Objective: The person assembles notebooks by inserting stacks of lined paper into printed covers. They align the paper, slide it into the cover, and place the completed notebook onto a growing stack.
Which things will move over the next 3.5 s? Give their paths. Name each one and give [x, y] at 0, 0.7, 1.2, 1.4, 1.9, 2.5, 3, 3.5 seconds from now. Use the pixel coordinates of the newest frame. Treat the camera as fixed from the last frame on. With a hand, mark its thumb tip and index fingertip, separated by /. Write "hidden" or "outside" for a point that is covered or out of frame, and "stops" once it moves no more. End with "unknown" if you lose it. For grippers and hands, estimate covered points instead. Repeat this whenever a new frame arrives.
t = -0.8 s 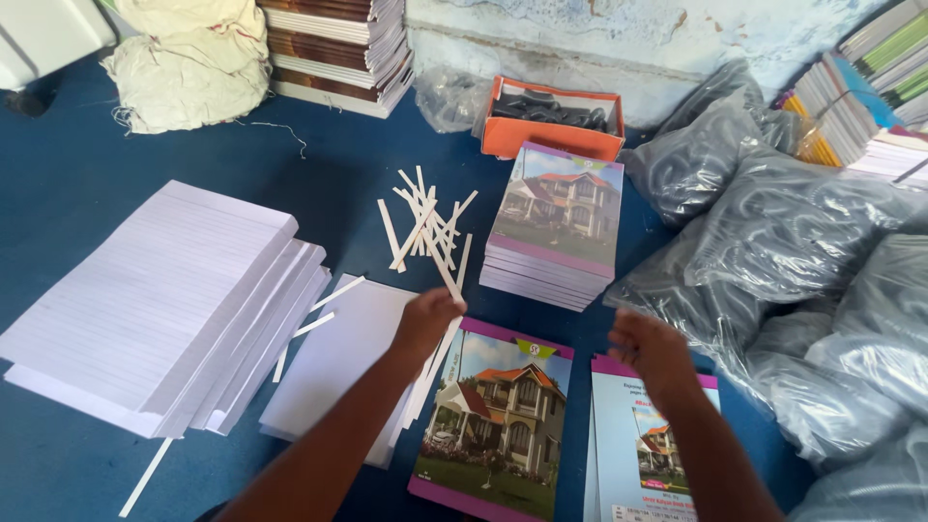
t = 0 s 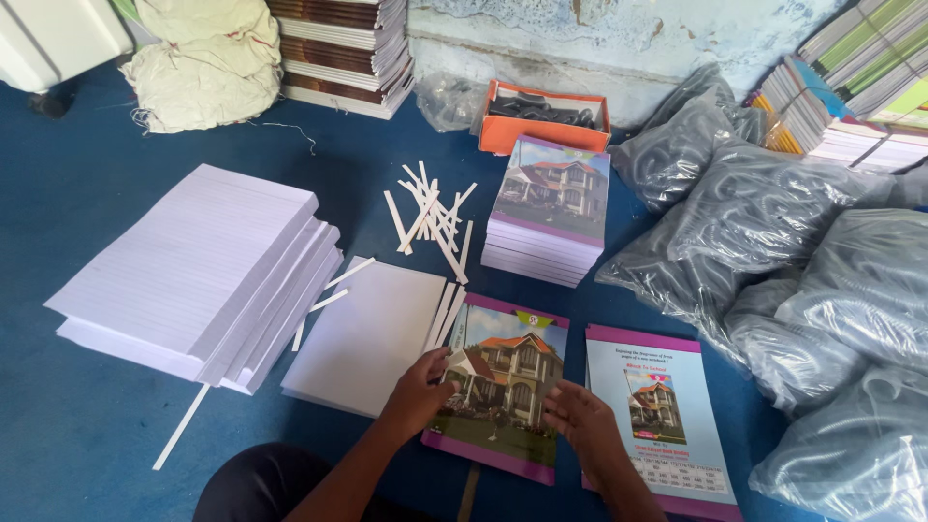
left hand: [458, 383]/[445, 347] [461, 393]/[454, 357] [463, 406]/[467, 368] [456, 394]/[457, 362] [385, 340]/[390, 324] [267, 286]/[230, 259] [250, 282]/[225, 276] [254, 279]/[227, 273]
right hand: [561, 389]/[559, 386] [546, 407]/[554, 391] [535, 416]/[551, 390] [535, 415]/[550, 389] [530, 410]/[545, 388] stops

